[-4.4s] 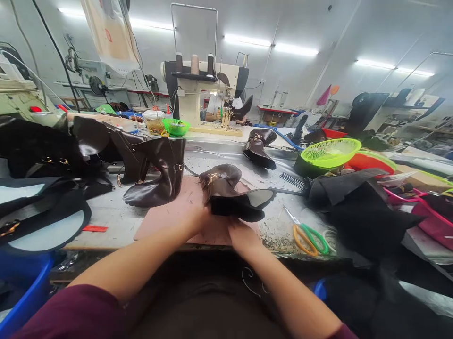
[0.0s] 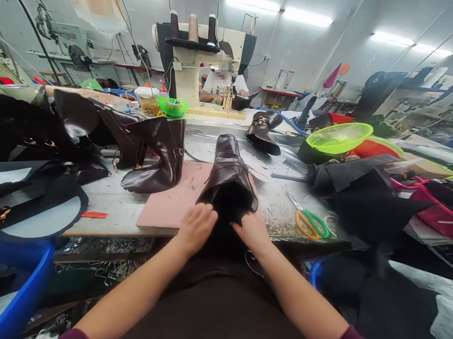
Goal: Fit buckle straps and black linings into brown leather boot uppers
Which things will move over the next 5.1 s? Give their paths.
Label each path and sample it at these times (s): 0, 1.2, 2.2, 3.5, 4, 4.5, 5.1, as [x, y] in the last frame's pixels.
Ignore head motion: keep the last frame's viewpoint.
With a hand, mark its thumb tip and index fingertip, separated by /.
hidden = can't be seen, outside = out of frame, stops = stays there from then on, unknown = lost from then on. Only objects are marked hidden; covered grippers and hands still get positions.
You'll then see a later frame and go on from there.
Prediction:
brown leather boot upper with gold buckle and black lining: [229, 184] [218, 189] [222, 186] [227, 189] [225, 183] [224, 183] [221, 183]
left hand: [216, 222]/[218, 215] [181, 219]/[189, 219] [212, 215]/[216, 202] [211, 219]/[222, 211] [215, 219]/[222, 209] [209, 213]/[214, 200] [204, 220]/[207, 201]
right hand: [232, 222]/[237, 214] [224, 195]/[221, 186] [237, 201]/[227, 194] [248, 210]/[239, 206] [229, 193]/[221, 186] unknown

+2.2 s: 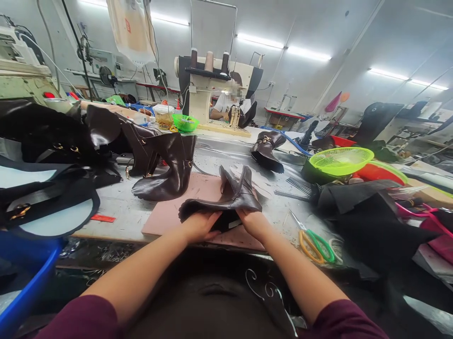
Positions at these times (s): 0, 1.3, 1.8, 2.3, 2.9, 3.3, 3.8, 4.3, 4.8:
brown leather boot upper with gold buckle and black lining: [228, 199] [232, 202] [231, 196] [230, 196] [227, 196] [225, 200] [223, 201] [217, 209] [246, 203]
left hand: [216, 227]/[221, 214] [215, 231]/[227, 224] [219, 232]/[227, 222] [213, 224]/[219, 212] [208, 231]/[212, 213] [195, 246]/[207, 227] [198, 206]/[200, 199] [229, 270]/[228, 266] [228, 211]/[228, 211]
right hand: [242, 215]/[232, 207] [252, 225]/[243, 220] [234, 207]/[226, 199] unknown

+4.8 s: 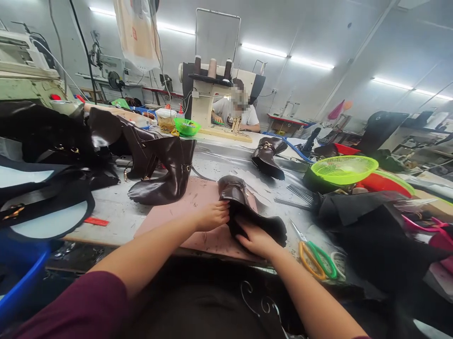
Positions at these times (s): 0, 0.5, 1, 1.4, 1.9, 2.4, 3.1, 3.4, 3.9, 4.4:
brown leather boot upper with gold buckle and black lining: [244, 211] [247, 208] [238, 207] stops
left hand: [225, 218]/[225, 219] [228, 232]/[227, 233] [228, 236]/[230, 227] [219, 216]/[219, 211] [222, 227]/[227, 225] [233, 246]/[243, 231] [230, 256]/[239, 245] [240, 253]/[241, 246] [232, 262]/[233, 256] [234, 228]/[238, 219]
right hand: [238, 237]/[232, 218] [252, 215]/[245, 218] [237, 231]/[231, 218] [232, 239]/[226, 223] [234, 243]/[228, 230] [249, 245]/[241, 235] [255, 254]/[247, 244] [250, 246]/[245, 248] [258, 260]/[246, 251] [242, 236]/[236, 237]

